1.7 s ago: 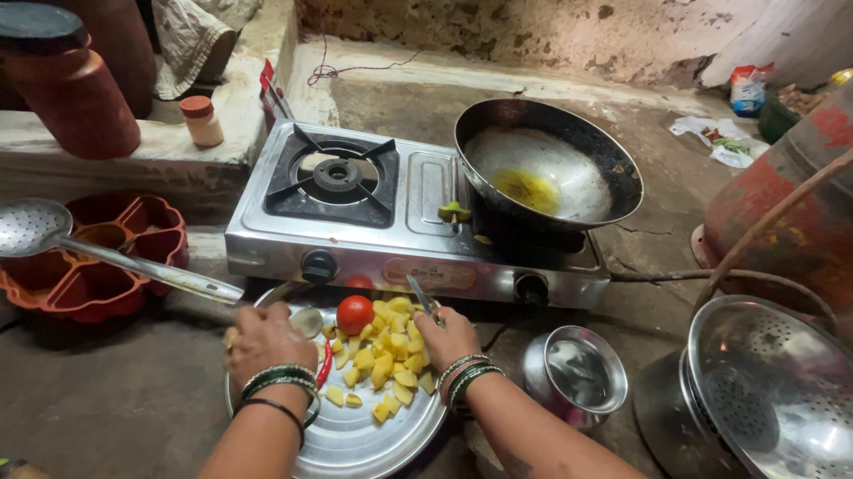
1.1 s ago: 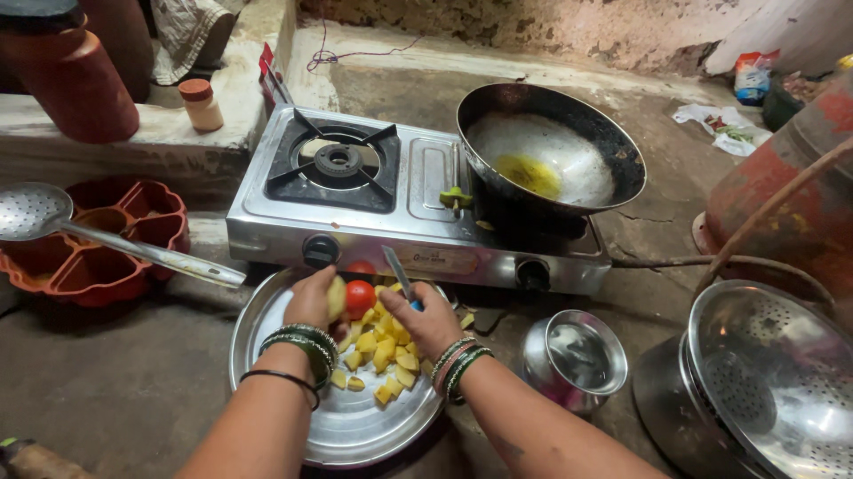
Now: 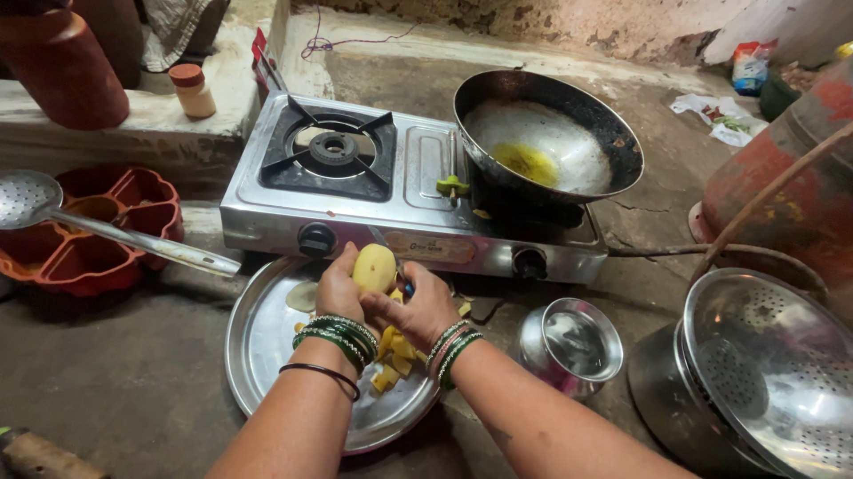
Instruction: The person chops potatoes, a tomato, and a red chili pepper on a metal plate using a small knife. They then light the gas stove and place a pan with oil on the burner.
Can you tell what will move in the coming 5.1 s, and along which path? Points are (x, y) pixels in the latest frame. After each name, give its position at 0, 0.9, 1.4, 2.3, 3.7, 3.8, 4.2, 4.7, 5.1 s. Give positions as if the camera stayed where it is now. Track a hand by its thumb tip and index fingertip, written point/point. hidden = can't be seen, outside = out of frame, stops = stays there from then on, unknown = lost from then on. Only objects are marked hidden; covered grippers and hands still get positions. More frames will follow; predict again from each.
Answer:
small blue-handled knife: (404, 282) (395, 285) hidden hidden (381, 268) (382, 267) (384, 267) (359, 271) (349, 294)
peeled potato: (375, 269) (366, 265) (354, 284) (353, 276) (366, 284) (368, 285) (374, 283) (373, 280) (359, 290)
left hand: (347, 241)/(382, 256) (347, 248)/(372, 238) (328, 275)/(347, 274) (318, 259)/(351, 266) (355, 267)/(378, 258) (353, 270)/(373, 265) (363, 266)/(380, 264) (351, 274)/(373, 264) (334, 289)/(346, 295)
right hand: (363, 303)/(391, 287) (356, 294)/(381, 281) (353, 305)/(360, 311) (348, 291)/(366, 335) (355, 314)/(383, 292) (355, 314)/(384, 288) (353, 307)/(380, 290) (355, 299)/(373, 313) (357, 305)/(362, 338)

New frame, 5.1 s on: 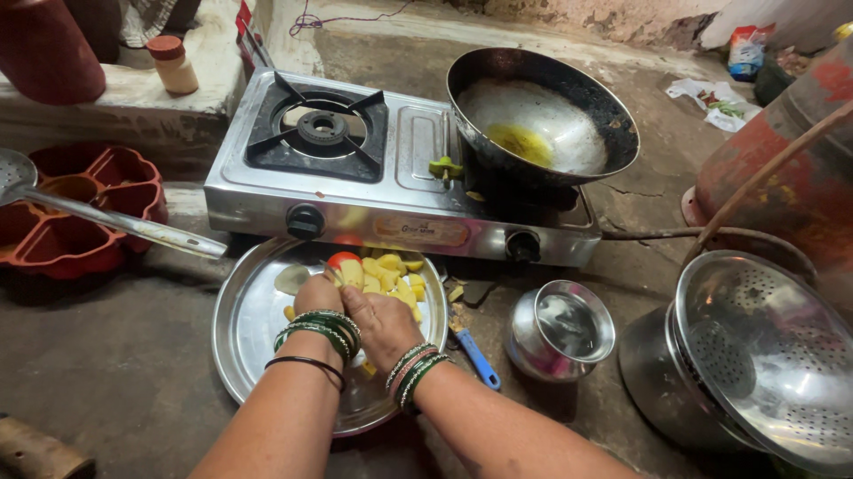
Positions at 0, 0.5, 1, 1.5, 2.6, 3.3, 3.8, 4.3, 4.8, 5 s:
small blue-handled knife: (339, 277) (374, 263) (375, 262) (353, 248) (383, 260) (357, 263) (354, 271) (350, 278) (352, 268) (349, 269)
peeled potato: (350, 274) (357, 272) (360, 270) (364, 260) (342, 261) (349, 277) (353, 283) (345, 291) (337, 302) (333, 313)
left hand: (324, 273)/(337, 279) (353, 253)/(370, 249) (336, 240)/(371, 252) (326, 238)/(366, 239) (333, 251)/(329, 252) (342, 280)/(332, 266) (339, 281)/(336, 272) (339, 289)/(333, 280) (340, 276)/(345, 277) (344, 280)/(346, 279)
right hand: (347, 288)/(353, 322) (343, 300)/(373, 294) (346, 288)/(378, 288) (346, 281)/(369, 282) (367, 267)/(372, 290) (361, 276)/(355, 317) (348, 285)/(359, 298) (350, 290)/(354, 321) (345, 286)/(350, 316) (350, 282)/(347, 318)

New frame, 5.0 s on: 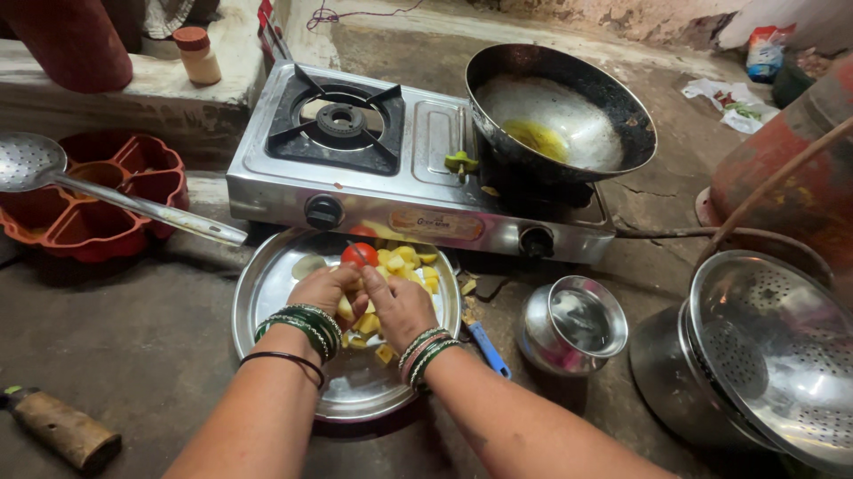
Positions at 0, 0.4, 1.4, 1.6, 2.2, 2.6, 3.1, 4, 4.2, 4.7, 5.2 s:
peeled potato: (346, 303) (343, 311) (348, 302) (349, 303) (347, 291) (344, 273) (343, 275) (359, 274) (351, 274) (350, 271) hidden
right hand: (365, 272)/(361, 308) (361, 277)/(369, 310) (372, 270)/(362, 301) (376, 269)/(362, 297) (375, 264)/(372, 300) (379, 263)/(364, 292) (373, 271)/(364, 297) (372, 265)/(377, 301) (369, 267)/(380, 308) (367, 271)/(381, 308) (373, 265)/(361, 302)

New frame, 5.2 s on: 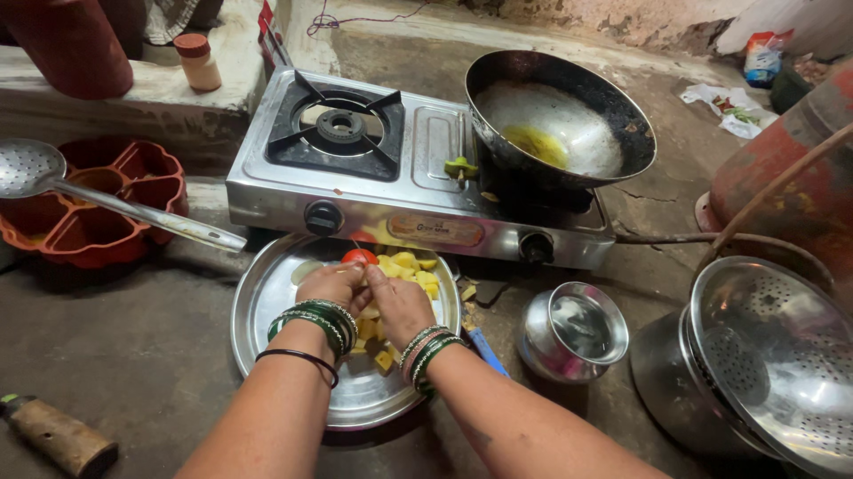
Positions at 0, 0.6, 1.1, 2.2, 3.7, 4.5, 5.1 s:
small blue-handled knife: (363, 257) (373, 253) (381, 265) (369, 254) (411, 258) (399, 261) (388, 265)
left hand: (358, 264)/(358, 264) (368, 260)/(371, 259) (361, 261)/(369, 255) (364, 261)/(366, 266) (368, 313)/(362, 273) (382, 276)/(382, 264) (379, 273)/(384, 271)
right hand: (372, 270)/(361, 306) (374, 260)/(378, 298) (369, 271)/(376, 303) (374, 264)/(372, 300) (419, 269)/(416, 301) (389, 282)/(403, 305) (391, 277)/(398, 295)

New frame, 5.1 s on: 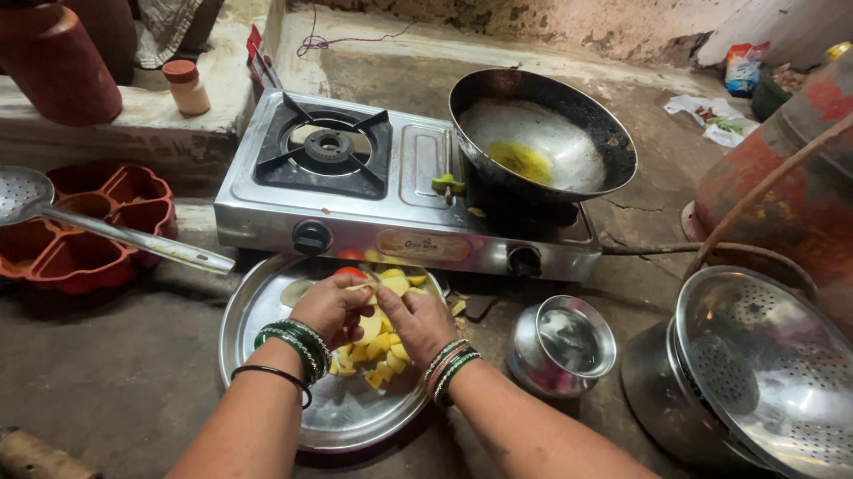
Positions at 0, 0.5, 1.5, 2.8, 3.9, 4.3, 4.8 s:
small blue-handled knife: (377, 281) (383, 282) (370, 283) hidden (365, 193) (365, 217) (358, 234)
peeled potato: (364, 289) (360, 294) (358, 289) hidden hidden (340, 232) hidden
left hand: (369, 289)/(375, 286) (367, 289)/(371, 293) (369, 294)/(376, 292) (360, 278)/(361, 291) (320, 204)/(329, 208) (338, 228)/(347, 237) (358, 246)/(362, 252)
right hand: (380, 293)/(389, 311) (374, 302)/(389, 319) (375, 297)/(375, 322) (370, 278)/(374, 313) (375, 200)/(388, 261) (368, 219)/(383, 271) (365, 242)/(357, 271)

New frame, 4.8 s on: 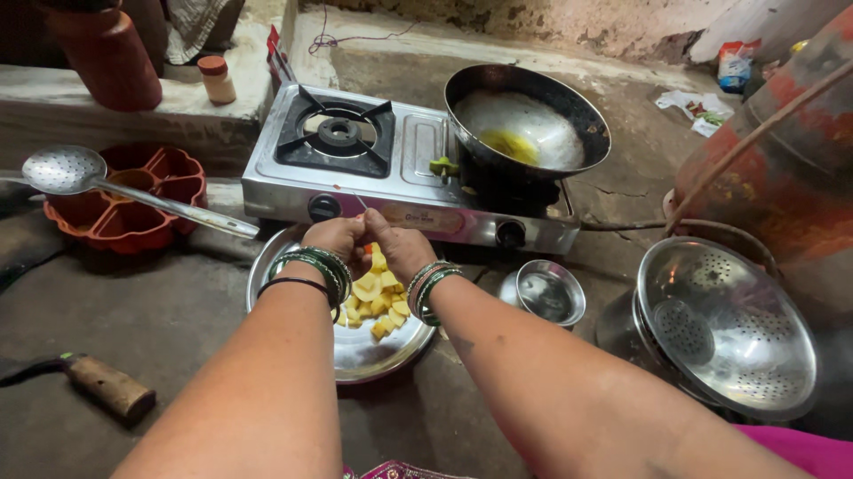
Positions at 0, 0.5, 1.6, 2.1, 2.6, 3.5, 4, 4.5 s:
small blue-handled knife: (364, 206) hidden (361, 205) (356, 209) (361, 214) (348, 215) (348, 231) (378, 237)
left hand: (364, 218)/(367, 224) (361, 220)/(365, 233) (363, 220)/(364, 229) (359, 220)/(368, 227) (354, 222)/(361, 225) (353, 234)/(354, 235) (348, 248)/(347, 240) (369, 277)/(356, 264)
right hand: (370, 211)/(363, 241) (365, 214)/(363, 247) (365, 211)/(375, 244) (368, 214)/(366, 241) (369, 211)/(358, 244) (352, 229)/(369, 264) (358, 236)/(369, 268) (388, 243)/(394, 276)

